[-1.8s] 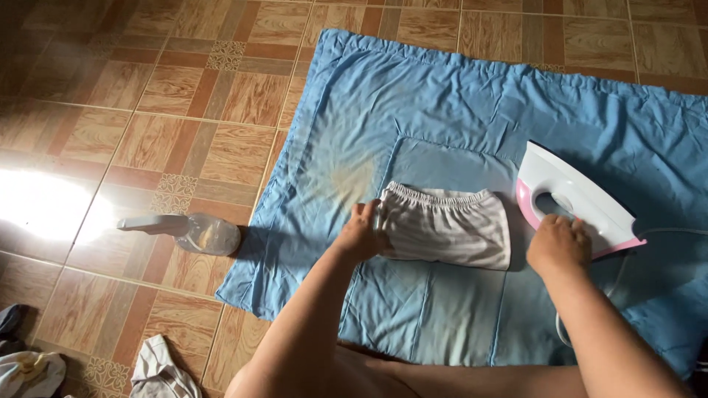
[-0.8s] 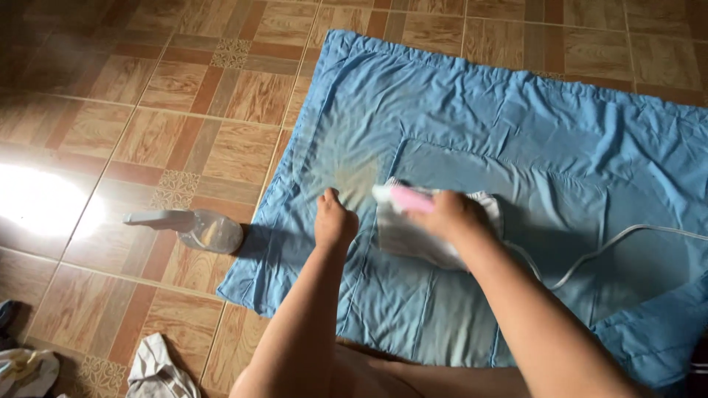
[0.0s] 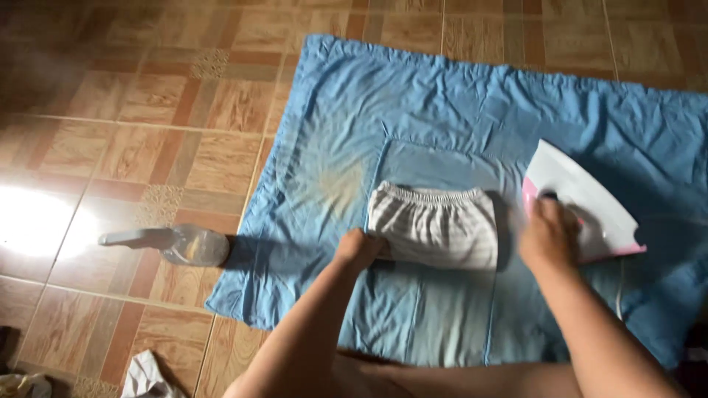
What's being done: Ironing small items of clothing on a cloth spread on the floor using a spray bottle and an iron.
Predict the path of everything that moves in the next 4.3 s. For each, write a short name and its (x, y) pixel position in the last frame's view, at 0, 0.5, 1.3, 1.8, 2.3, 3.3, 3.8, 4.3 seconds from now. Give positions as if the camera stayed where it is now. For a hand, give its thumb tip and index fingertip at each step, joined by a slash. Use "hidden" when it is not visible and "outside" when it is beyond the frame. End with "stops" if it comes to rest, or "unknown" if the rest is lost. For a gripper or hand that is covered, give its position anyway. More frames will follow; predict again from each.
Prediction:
pink and white iron: (577, 207) (610, 219) stops
grey and white striped shorts: (435, 227) (437, 223) outside outside outside hidden hidden hidden
left hand: (384, 237)/(368, 240) (381, 220)/(383, 216) outside outside (692, 377)/(684, 331) outside/(158, 387) outside outside
right hand: (529, 227)/(531, 205) (477, 237)/(483, 233) outside unknown

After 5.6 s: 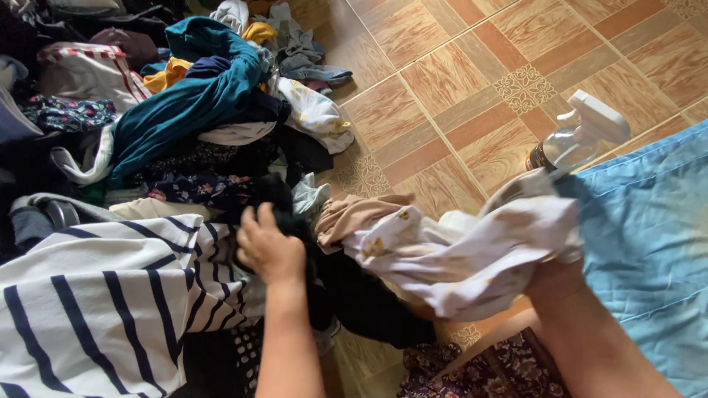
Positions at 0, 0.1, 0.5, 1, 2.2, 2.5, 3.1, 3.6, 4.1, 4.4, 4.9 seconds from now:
clear spray bottle: (575, 138) (575, 138) (575, 138) (575, 138) (575, 138) (575, 138) (575, 138) (577, 173) outside outside outside
tan drawstring shorts: (356, 216) (356, 217) (383, 210) (364, 179) outside outside outside outside outside stops
off-white garment: (531, 199) (536, 188) (509, 222) stops
white garment with yellow print: (459, 254) (470, 246) (387, 219) stops
left hand: (287, 236)/(272, 205) (274, 230)/(258, 204) (370, 241)/(377, 212) (304, 148)/(322, 140) outside outside outside/(690, 309) (585, 156)/(593, 140) outside outside outside
right hand: (477, 220)/(478, 201) (482, 220)/(484, 201) (451, 270)/(460, 240) (450, 245)/(455, 205) outside outside outside outside outside outside outside

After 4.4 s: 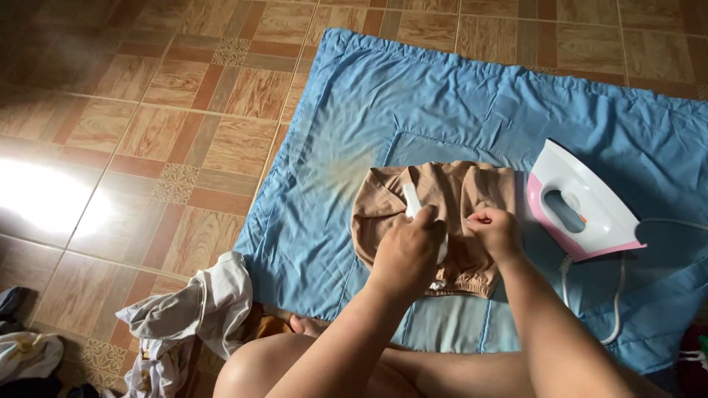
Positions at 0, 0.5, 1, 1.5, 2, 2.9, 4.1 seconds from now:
clear spray bottle: (426, 224) (422, 220) (422, 220) (427, 214) (423, 215) (542, 282) (588, 277)
tan drawstring shorts: (442, 221) (442, 221) (442, 221) (442, 221) (442, 221) (434, 228) (461, 256)
left hand: (431, 241)/(436, 233) (435, 245)/(441, 230) (440, 245)/(445, 231) (444, 245)/(450, 232) (443, 244)/(448, 235) (395, 231)/(397, 222) (468, 231)/(498, 202)
right hand: (468, 221)/(471, 219) (533, 183)/(531, 177) (467, 219)/(469, 217) (463, 214)/(468, 210) (499, 213)/(497, 214) (503, 267)/(488, 242) (573, 234)/(580, 221)

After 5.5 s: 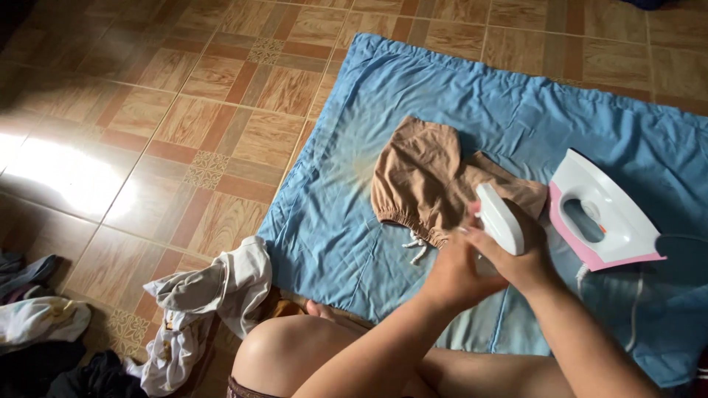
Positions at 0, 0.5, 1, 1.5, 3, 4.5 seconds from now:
pink and white iron: (597, 213) (597, 213) (597, 213) (597, 213) (597, 213) (478, 220)
clear spray bottle: (494, 232) (233, 164) (189, 221) stops
tan drawstring shorts: (442, 182) (449, 197) (450, 192) (455, 188) (438, 176) (425, 189)
left hand: (502, 293)/(480, 220) (270, 168)/(213, 168) (336, 187)/(295, 184) (391, 204)/(400, 189) (410, 216)/(407, 224) (367, 195)/(364, 200)
right hand: (469, 238)/(475, 212) (466, 255)/(478, 221) (451, 251)/(458, 239) (469, 237)/(460, 230) (521, 232)/(517, 228) (459, 226)/(481, 225)

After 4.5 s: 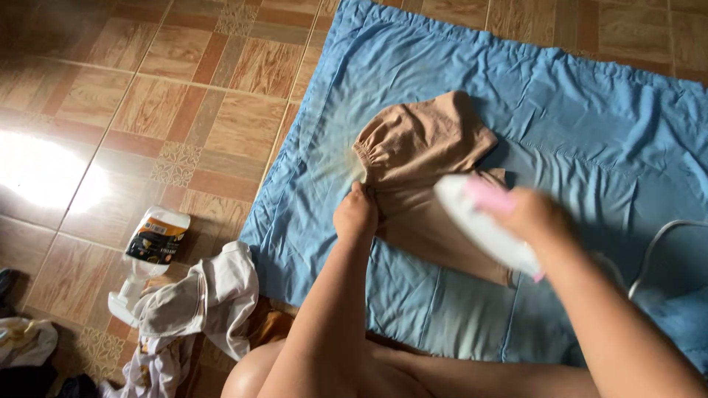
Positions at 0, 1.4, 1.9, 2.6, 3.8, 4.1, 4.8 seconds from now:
pink and white iron: (494, 224) (486, 235) (445, 257) (618, 233) (618, 233) (618, 233) (596, 243)
tan drawstring shorts: (429, 182) (420, 178) (426, 176) (434, 187) (444, 258) (450, 249) (443, 260)
left hand: (366, 190)/(362, 196) (365, 179)/(359, 192) (358, 178)/(356, 190) (380, 194)/(366, 202) (358, 244)/(353, 252) (336, 275)/(334, 281) (362, 240)/(361, 244)
right hand: (470, 227)/(493, 224) (476, 227)/(496, 223) (435, 235)/(462, 232) (502, 268)/(490, 260) (441, 151)/(449, 149) (480, 123)/(479, 125) (576, 218)/(599, 227)

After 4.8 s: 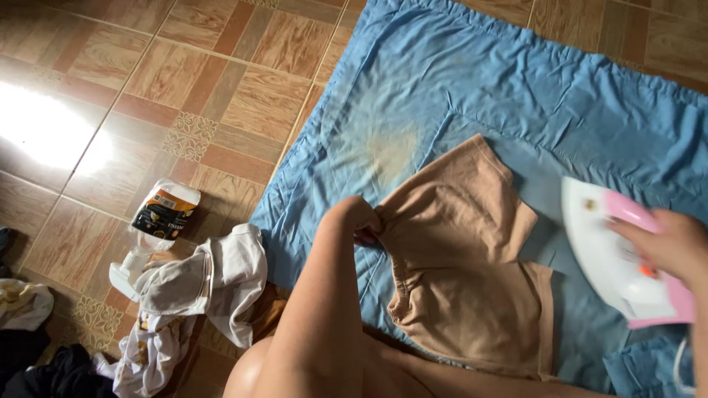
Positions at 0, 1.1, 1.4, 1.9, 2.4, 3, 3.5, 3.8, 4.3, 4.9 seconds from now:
pink and white iron: (625, 254) (433, 254) (455, 201) (507, 192) outside outside outside outside outside outside
tan drawstring shorts: (470, 260) (453, 250) (453, 250) (457, 262) (541, 303) outside outside (534, 208) (490, 198) (491, 204)
left hand: (376, 229)/(375, 234) (360, 192)/(356, 201) (343, 181)/(337, 189) (373, 200)/(365, 207) (540, 258)/(535, 246) (453, 212)/(478, 185) (501, 126)/(518, 102) (408, 183)/(386, 161) (404, 220)/(397, 223) (422, 209)/(415, 214)
right hand: (602, 226)/(625, 237) (416, 226)/(441, 228) (427, 188)/(451, 190) (492, 166)/(514, 172) (528, 279)/(564, 199) (690, 310)/(699, 282) (635, 292)/(661, 273) (485, 328)/(485, 278) (529, 285)/(521, 281) (644, 232)/(696, 222)

